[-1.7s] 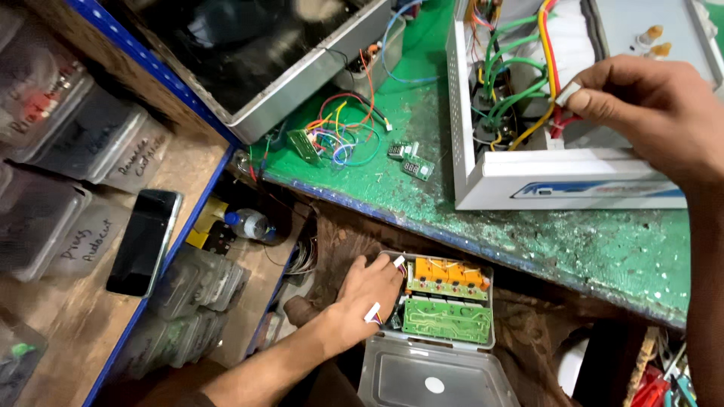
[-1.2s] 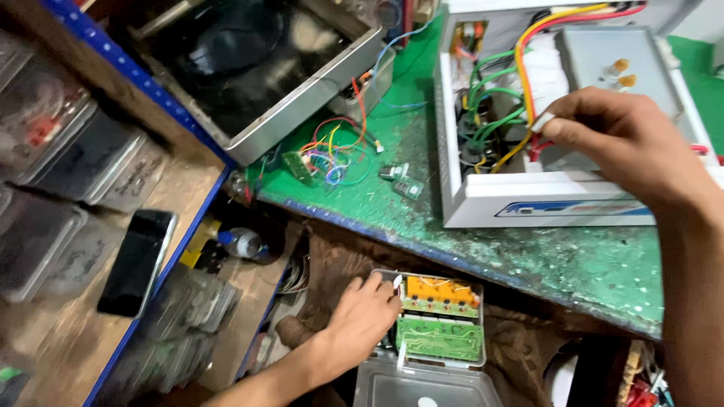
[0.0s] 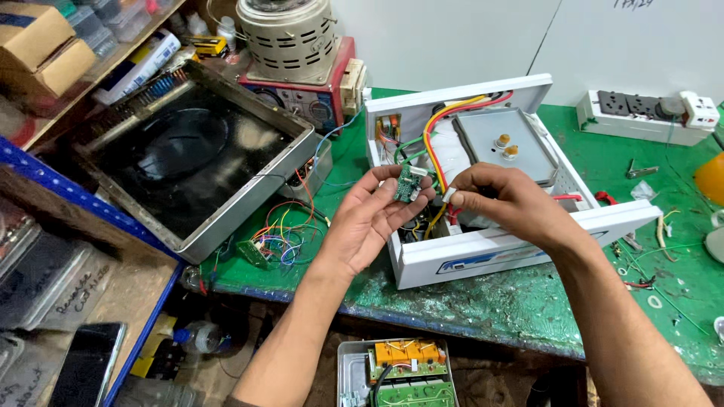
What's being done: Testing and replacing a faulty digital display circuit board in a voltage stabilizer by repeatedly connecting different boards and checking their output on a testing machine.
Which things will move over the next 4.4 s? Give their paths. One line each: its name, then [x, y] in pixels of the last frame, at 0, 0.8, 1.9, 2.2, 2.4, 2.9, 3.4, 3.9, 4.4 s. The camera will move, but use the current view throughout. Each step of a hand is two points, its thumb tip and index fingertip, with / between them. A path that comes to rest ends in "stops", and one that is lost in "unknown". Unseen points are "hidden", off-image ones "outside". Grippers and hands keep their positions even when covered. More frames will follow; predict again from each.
white wire connector with red and yellow leads: [449, 196] [452, 193] [453, 200] [454, 200] [453, 195] [454, 198] [458, 201] [456, 201] [447, 214]
small green digital display board: [409, 183] [438, 193] [441, 201] [442, 201] [440, 196] [440, 199] [445, 203] [441, 202] [432, 219]
left hand: [395, 183]/[405, 168] [430, 198]/[448, 170] [446, 212]/[461, 187] [449, 213]/[460, 190] [445, 209]/[455, 182] [448, 211]/[457, 184] [454, 217]/[460, 188] [306, 90]/[299, 87] [316, 99]/[291, 101]
right hand: [448, 200]/[444, 201] [448, 196]/[448, 205] [454, 202]/[462, 210] [453, 203]/[457, 204] [451, 206]/[449, 200] [450, 205]/[449, 200] [455, 205]/[456, 201] stops

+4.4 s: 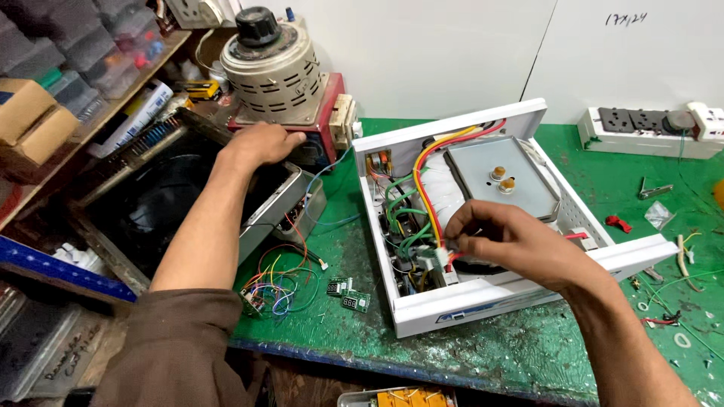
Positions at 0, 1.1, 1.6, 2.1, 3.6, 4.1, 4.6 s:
white wire connector with red and yellow leads: [442, 256] [438, 262] [438, 262] [438, 262] [435, 267] [426, 269] [426, 268]
small green digital display board: [428, 260] [423, 264] [423, 264] [423, 264] [421, 272] [410, 273] [411, 272]
left hand: [305, 137]/[281, 139] [281, 144]/[272, 145] [284, 147]/[276, 151] [281, 144]/[269, 151] [260, 146]/[267, 144] [293, 151]/[280, 146] [289, 149]/[285, 151]
right hand: [454, 246]/[449, 242] [468, 238]/[462, 235] [463, 236]/[459, 233] [467, 234]/[461, 229] [441, 277]/[425, 263] [433, 282]/[425, 266] [437, 283]/[431, 268]

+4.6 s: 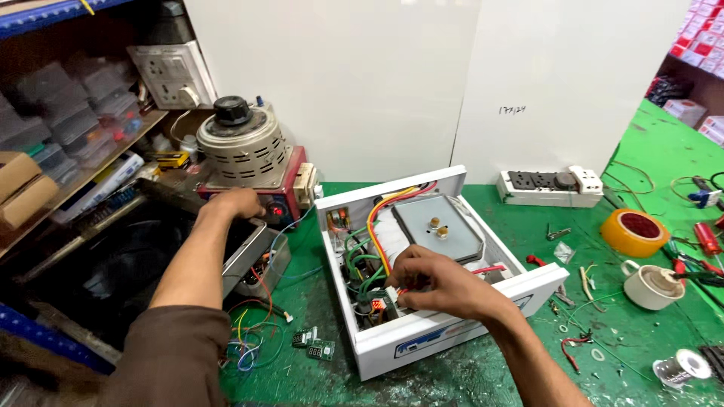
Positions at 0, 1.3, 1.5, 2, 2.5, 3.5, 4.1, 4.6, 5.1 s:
white wire connector with red and yellow leads: [391, 294] [395, 292] [398, 278] [397, 273] [398, 272] [404, 271] [406, 268] [404, 270] [401, 273]
small green digital display board: [379, 301] [384, 298] [388, 284] [388, 273] [384, 272] [325, 349] [314, 362] stops
small green digital display board: hidden hidden hidden hidden hidden hidden hidden outside [315, 381]
left hand: [262, 207]/[257, 209] [265, 205]/[252, 197] [308, 222]/[310, 201] [395, 290]/[397, 257] [392, 286]/[399, 263] [320, 371]/[313, 341] outside outside [325, 392]/[320, 377]
right hand: [401, 303]/[396, 292] [398, 303]/[398, 292] [399, 295]/[398, 282] [393, 288]/[396, 279] [397, 279]/[397, 281] [404, 280]/[405, 282] [405, 276]/[405, 275] [403, 278]/[407, 281] [401, 281]/[401, 289]

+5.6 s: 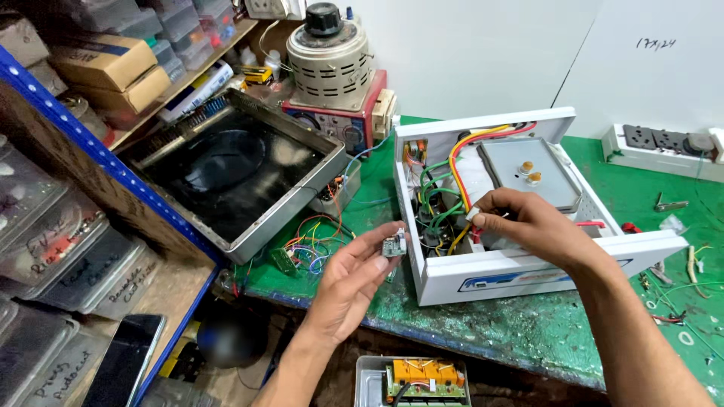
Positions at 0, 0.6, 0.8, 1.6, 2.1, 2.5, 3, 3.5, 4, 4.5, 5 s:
small green digital display board: [394, 245] [403, 230] [409, 202] [457, 208] [458, 213] [459, 216] stops
left hand: [386, 263]/[396, 229] [401, 242]/[393, 222] [408, 212]/[400, 192] [464, 221]/[473, 189] [463, 222]/[477, 198] [463, 227]/[480, 202] [469, 231]/[478, 203] [472, 232]/[481, 210] [396, 160]/[400, 136] [342, 132]/[323, 130] [342, 126]/[321, 124]

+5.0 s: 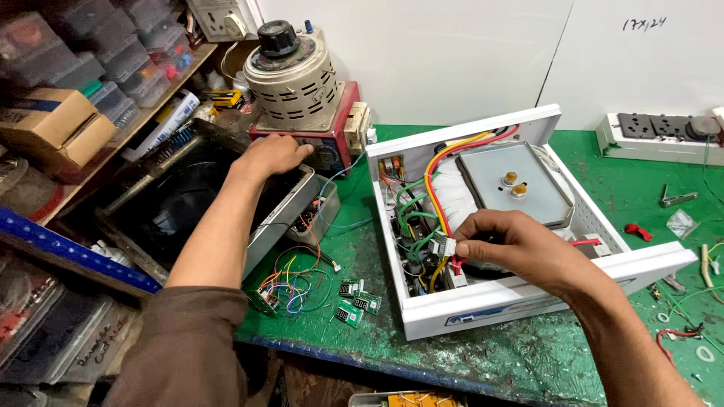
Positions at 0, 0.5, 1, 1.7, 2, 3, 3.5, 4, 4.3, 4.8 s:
left hand: [311, 148]/[291, 147] [307, 148]/[297, 156] [306, 147]/[298, 155] [305, 148]/[296, 153] [306, 148]/[296, 154] [315, 145]/[306, 148] [312, 142]/[303, 142] [312, 143]/[300, 143] [374, 191]/[390, 158] [448, 267]/[449, 231]

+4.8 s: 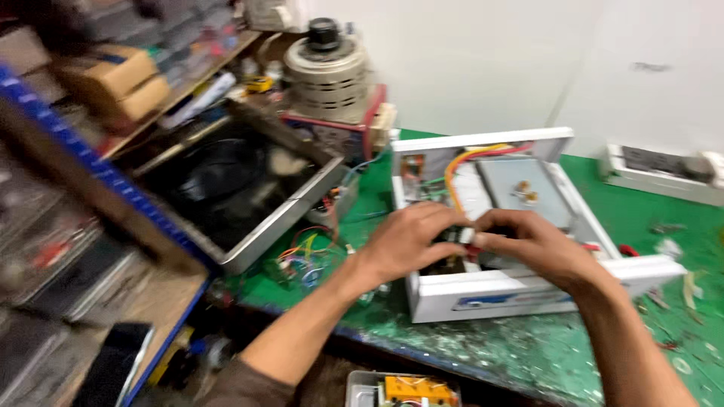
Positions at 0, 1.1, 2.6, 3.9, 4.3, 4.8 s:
small green digital display board: [455, 235] [436, 226] [367, 270] hidden hidden hidden
small green digital display board: hidden hidden hidden [415, 201] [444, 217] [463, 236]
left hand: [465, 253]/[470, 221] [436, 239]/[448, 213] outside [399, 203]/[404, 193] [444, 229]/[447, 198] [458, 246]/[477, 218]
right hand: [470, 236]/[470, 243] [478, 236]/[483, 251] [468, 240]/[468, 247] [471, 242]/[470, 241] [467, 246]/[465, 241] [470, 240]/[469, 247]

